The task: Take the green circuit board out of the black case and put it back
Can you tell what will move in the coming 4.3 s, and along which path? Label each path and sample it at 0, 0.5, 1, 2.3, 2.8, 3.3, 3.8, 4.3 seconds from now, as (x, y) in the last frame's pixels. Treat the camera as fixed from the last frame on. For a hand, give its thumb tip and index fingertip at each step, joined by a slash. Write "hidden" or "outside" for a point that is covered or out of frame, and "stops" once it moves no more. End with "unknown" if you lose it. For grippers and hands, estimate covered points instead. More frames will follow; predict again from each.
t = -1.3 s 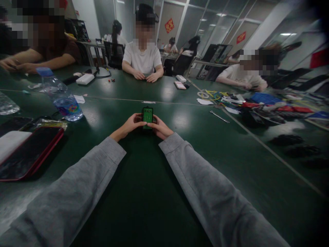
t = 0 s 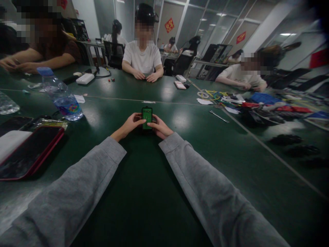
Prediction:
black plastic case: (147, 117) (147, 117) (147, 118) (147, 117) (148, 117) (141, 133) (123, 144) (123, 146)
left hand: (146, 120)/(143, 115) (146, 121)/(143, 115) (147, 122)/(143, 115) (146, 121)/(143, 115) (132, 116)/(135, 116) (116, 131)/(130, 125) (121, 135)/(133, 125) (125, 137)/(133, 125)
right hand: (147, 124)/(148, 114) (147, 123)/(148, 114) (147, 122)/(148, 114) (147, 125)/(148, 114) (143, 124)/(152, 113) (141, 144)/(147, 124) (134, 156)/(123, 136) (125, 157)/(127, 138)

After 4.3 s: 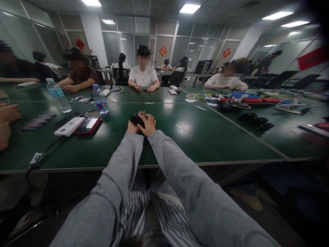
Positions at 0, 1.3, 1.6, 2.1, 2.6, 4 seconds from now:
black plastic case: (137, 121) (137, 120) (137, 120) (139, 116) (148, 110) (146, 116)
left hand: (137, 116)/(141, 110) (129, 115)/(143, 113) (128, 115)/(142, 112) (128, 117)/(138, 113) (130, 116)/(140, 111) (136, 111)/(141, 111)
right hand: (138, 125)/(139, 115) (139, 126)/(141, 114) (138, 126)/(139, 114) (139, 121)/(142, 109) (149, 114)/(154, 104) (145, 117)/(146, 112)

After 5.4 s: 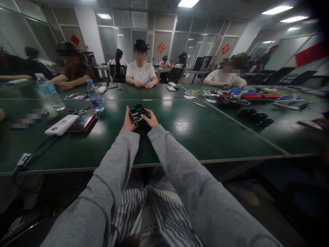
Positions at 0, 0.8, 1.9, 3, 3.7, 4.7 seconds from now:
black plastic case: (142, 112) (141, 111) (144, 113) (147, 110) (140, 113) (135, 117)
right hand: (139, 115)/(143, 110) (139, 114)/(142, 108) (142, 114)/(145, 107) (147, 108)/(149, 107) (140, 112)/(142, 109) (135, 124)/(139, 112)

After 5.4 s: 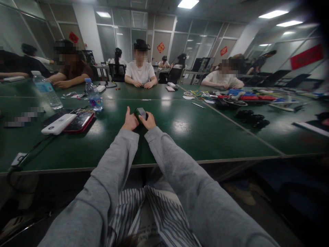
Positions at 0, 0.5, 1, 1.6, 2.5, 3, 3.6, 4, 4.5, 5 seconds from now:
black plastic case: (141, 115) (143, 113) (143, 113) (142, 115) (139, 113) (139, 113) (142, 114) (133, 116) stops
left hand: (130, 105)/(143, 108) (142, 112)/(141, 109) (142, 111)/(139, 109) (141, 110)/(138, 108) (136, 108)/(133, 109) (136, 109)/(134, 109) (137, 106)/(144, 109) (127, 107)/(134, 109) (125, 107)/(139, 109) (126, 108)/(139, 107)
right hand: (139, 117)/(145, 112) (145, 113)/(145, 112) (144, 112)/(144, 112) (143, 114)/(144, 111) (139, 115)/(142, 112) (139, 116)/(142, 112) (143, 120)/(144, 110) (141, 122)/(134, 112) (136, 119)/(136, 110) (136, 121)/(138, 110)

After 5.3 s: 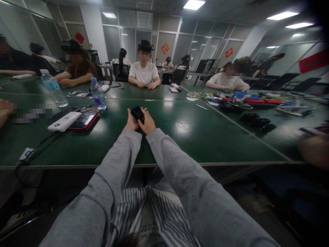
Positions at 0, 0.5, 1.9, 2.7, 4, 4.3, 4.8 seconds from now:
black plastic case: (138, 115) (138, 113) (138, 112) (149, 106) (147, 112) stops
left hand: (129, 108)/(143, 107) (128, 108)/(142, 107) (129, 111)/(142, 110) (129, 112)/(140, 108) (135, 110)/(140, 109) stops
right hand: (139, 120)/(141, 110) (140, 120)/(140, 108) (139, 119)/(140, 107) (147, 110)/(153, 102) (146, 111)/(149, 108) stops

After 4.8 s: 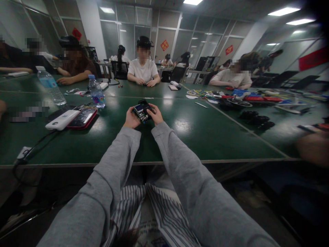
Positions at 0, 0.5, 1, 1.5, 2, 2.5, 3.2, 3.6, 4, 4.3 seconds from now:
left hand: (136, 106)/(140, 106) (137, 107)/(141, 108) (134, 106)/(138, 106) (134, 107)/(139, 106) (136, 107)/(140, 107) (136, 107)/(141, 107) (130, 107)/(134, 107) (128, 107)/(134, 107) (128, 109)/(136, 107) (131, 107)/(140, 107)

